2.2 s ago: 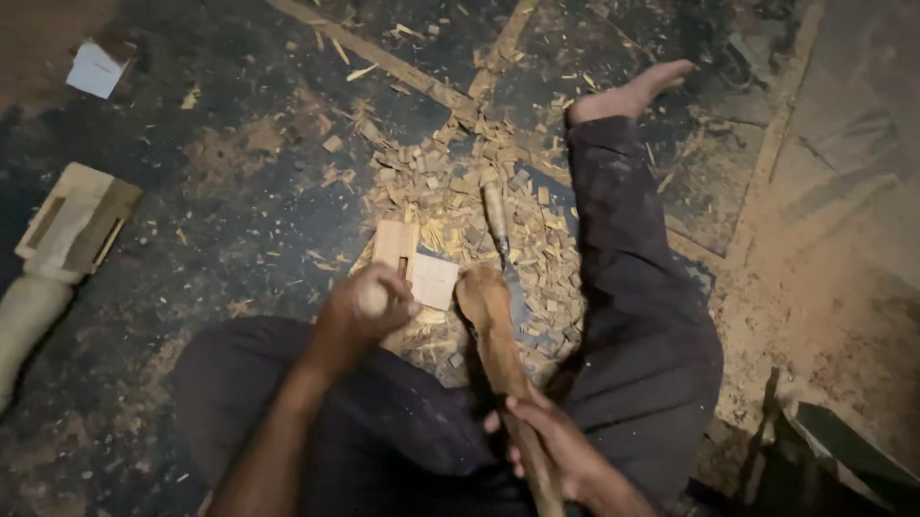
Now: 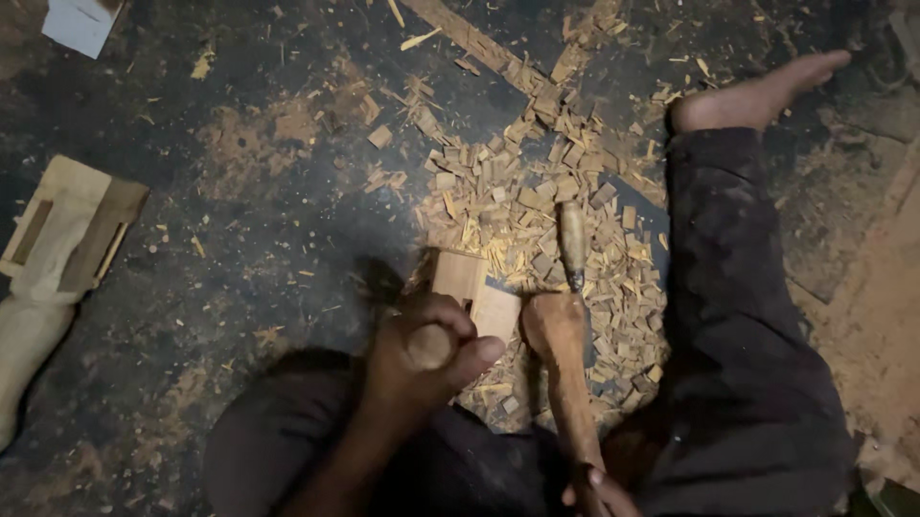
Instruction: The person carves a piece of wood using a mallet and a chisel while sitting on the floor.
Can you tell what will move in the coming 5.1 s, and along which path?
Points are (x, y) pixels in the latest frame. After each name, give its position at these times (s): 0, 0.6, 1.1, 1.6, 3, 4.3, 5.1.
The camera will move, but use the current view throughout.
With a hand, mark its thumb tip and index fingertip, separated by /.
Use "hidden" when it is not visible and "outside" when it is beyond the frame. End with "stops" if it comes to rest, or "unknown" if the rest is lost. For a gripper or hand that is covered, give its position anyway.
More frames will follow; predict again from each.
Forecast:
wooden mallet: (566, 376) (537, 341) (583, 366) (567, 367) (838, 339) (576, 345) (636, 321)
narrow chisel with dark wooden handle: (430, 345) hidden hidden (464, 428) (423, 272) (475, 202) (387, 279)
left hand: (494, 350)/(467, 351) (504, 358)/(494, 338) (482, 360)/(484, 328) (486, 418)/(491, 402) (482, 278)/(459, 274) (504, 229)/(474, 215) (452, 275)/(436, 273)
right hand: (591, 469)/(566, 494) (604, 502)/(616, 440) outside/(602, 450) (586, 477)/(575, 462) outside/(681, 493) (583, 428)/(579, 436) (647, 487)/(660, 410)

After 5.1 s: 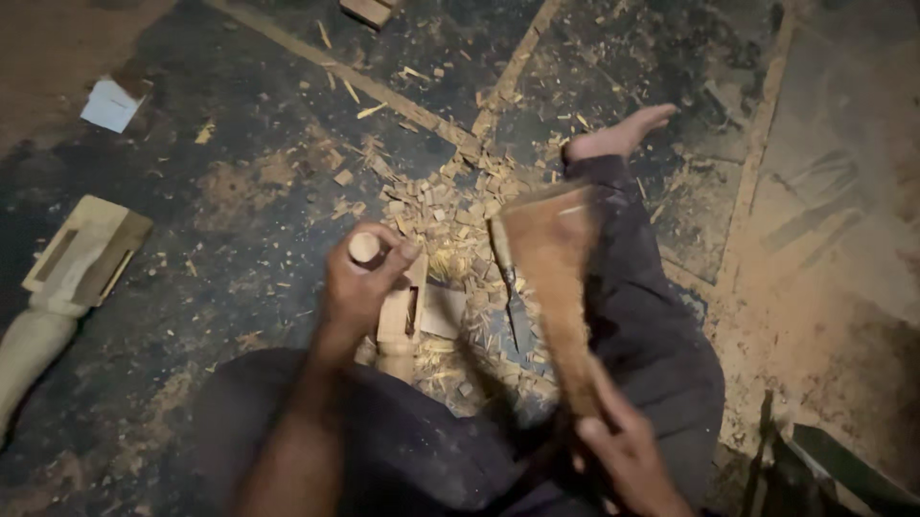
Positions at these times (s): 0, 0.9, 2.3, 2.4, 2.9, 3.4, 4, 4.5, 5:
wooden mallet: (561, 294) (488, 262) (577, 305) (492, 294) (456, 316) (517, 363) (512, 387) stops
narrow chisel with dark wooden handle: (367, 253) (419, 273) (382, 294) (386, 285) (404, 247) (418, 216) (500, 275) (540, 292) (524, 282)
left hand: (415, 247)/(403, 250) (451, 271)/(440, 260) (458, 284)/(446, 257) (457, 288)/(447, 276) (443, 282)/(445, 272) (451, 229)/(446, 229) (442, 316)/(432, 289) (437, 325)/(437, 331) (363, 230)/(329, 204)
right hand: (584, 422)/(590, 368) (520, 376)/(549, 316) (544, 399)/(575, 344) (536, 385)/(555, 333) (511, 387)/(534, 334) (538, 431)/(540, 437) (521, 317)/(515, 308) (560, 325)/(569, 316) (537, 311)/(544, 294)

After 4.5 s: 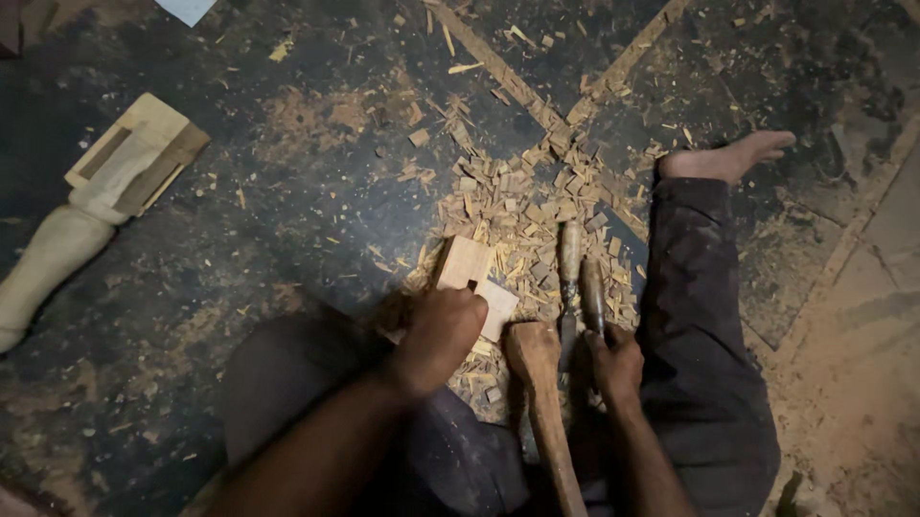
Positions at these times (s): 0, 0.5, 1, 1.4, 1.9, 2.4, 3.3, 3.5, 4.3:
narrow chisel with dark wooden handle: (594, 309) (591, 304) (589, 328) stops
wide chisel with light wooden handle: (569, 287) (569, 287) (578, 250) (471, 283) (401, 236) (421, 230) hidden hidden (458, 292)
small clump of wood shavings: hidden (383, 112) (302, 88) stops
left hand: (473, 316)/(470, 321) (426, 207)/(394, 169) (463, 222)/(454, 222) (526, 278)/(526, 230) (514, 231)/(495, 200) (478, 209)/(450, 181) (540, 282)/(519, 269) (528, 283)/(514, 262) (517, 258)/(494, 257)
right hand: (592, 335)/(602, 326) (576, 320)/(587, 304) (588, 278)/(605, 270) (526, 304)/(539, 276) (575, 292)/(573, 278) (591, 307)/(588, 292) (503, 300)/(512, 269) (427, 225)/(457, 238) (641, 295)/(591, 293)

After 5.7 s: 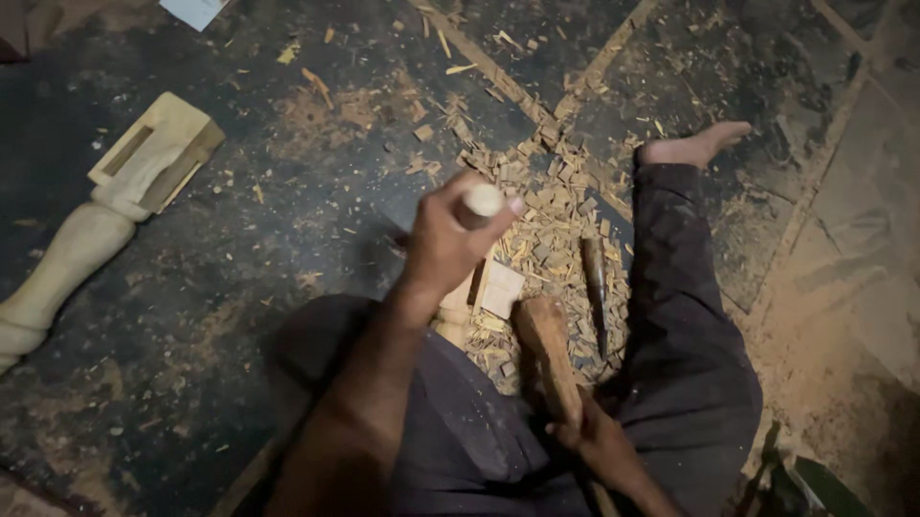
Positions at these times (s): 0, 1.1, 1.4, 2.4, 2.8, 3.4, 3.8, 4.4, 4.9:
wooden mallet: (558, 373) (550, 273) (610, 288) (555, 280) (661, 282) (526, 295) (555, 289) (542, 272) (629, 269)
wide chisel with light wooden handle: (477, 210) (506, 246) (512, 254) (501, 254) (496, 253) hidden hidden hidden (489, 236)
left hand: (513, 206)/(493, 207) (538, 256)/(533, 235) (535, 268)/(519, 266) (531, 284)/(523, 265) (525, 273)/(511, 266) (506, 263)/(504, 238) (522, 253)/(525, 228) (509, 271)/(504, 258) (513, 252)/(508, 242)
right hand: (552, 426)/(571, 385) (575, 365)/(607, 326) (586, 369)/(620, 329) (575, 378)/(607, 333) (626, 408)/(650, 353) (558, 385)/(595, 351) (579, 372)/(618, 328) (575, 378)/(606, 344) (594, 384)/(625, 336)

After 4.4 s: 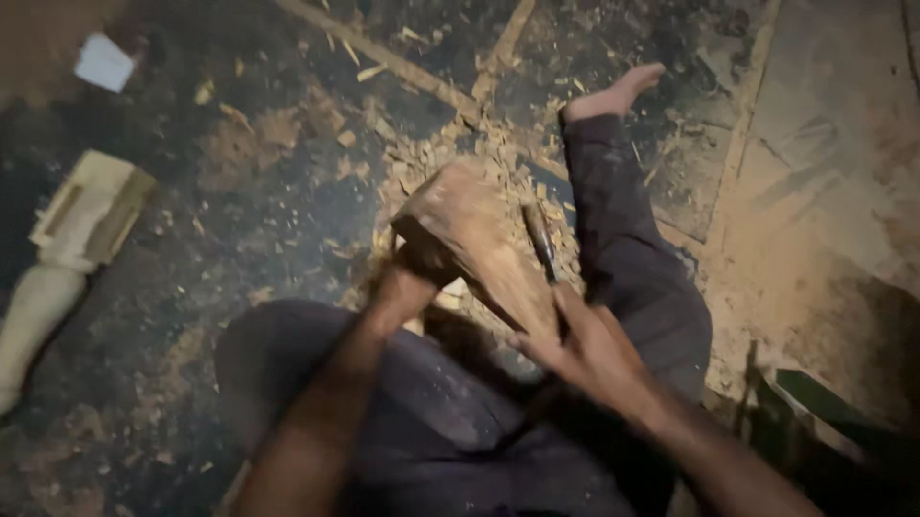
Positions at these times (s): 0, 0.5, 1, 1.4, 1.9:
wooden mallet: (482, 251) (557, 229) (536, 263) (540, 358) (531, 246)
wide chisel with light wooden handle: hidden (430, 228) (449, 238) (373, 201) hidden
left hand: (457, 258)/(451, 246) (456, 238)/(450, 230) (469, 236)/(457, 226) (409, 215)/(388, 183) (436, 266)/(430, 232)
right hand: (522, 345)/(549, 307) (530, 346)/(555, 294) (528, 313)/(530, 307) (537, 381)/(536, 371) (565, 372)/(571, 296)

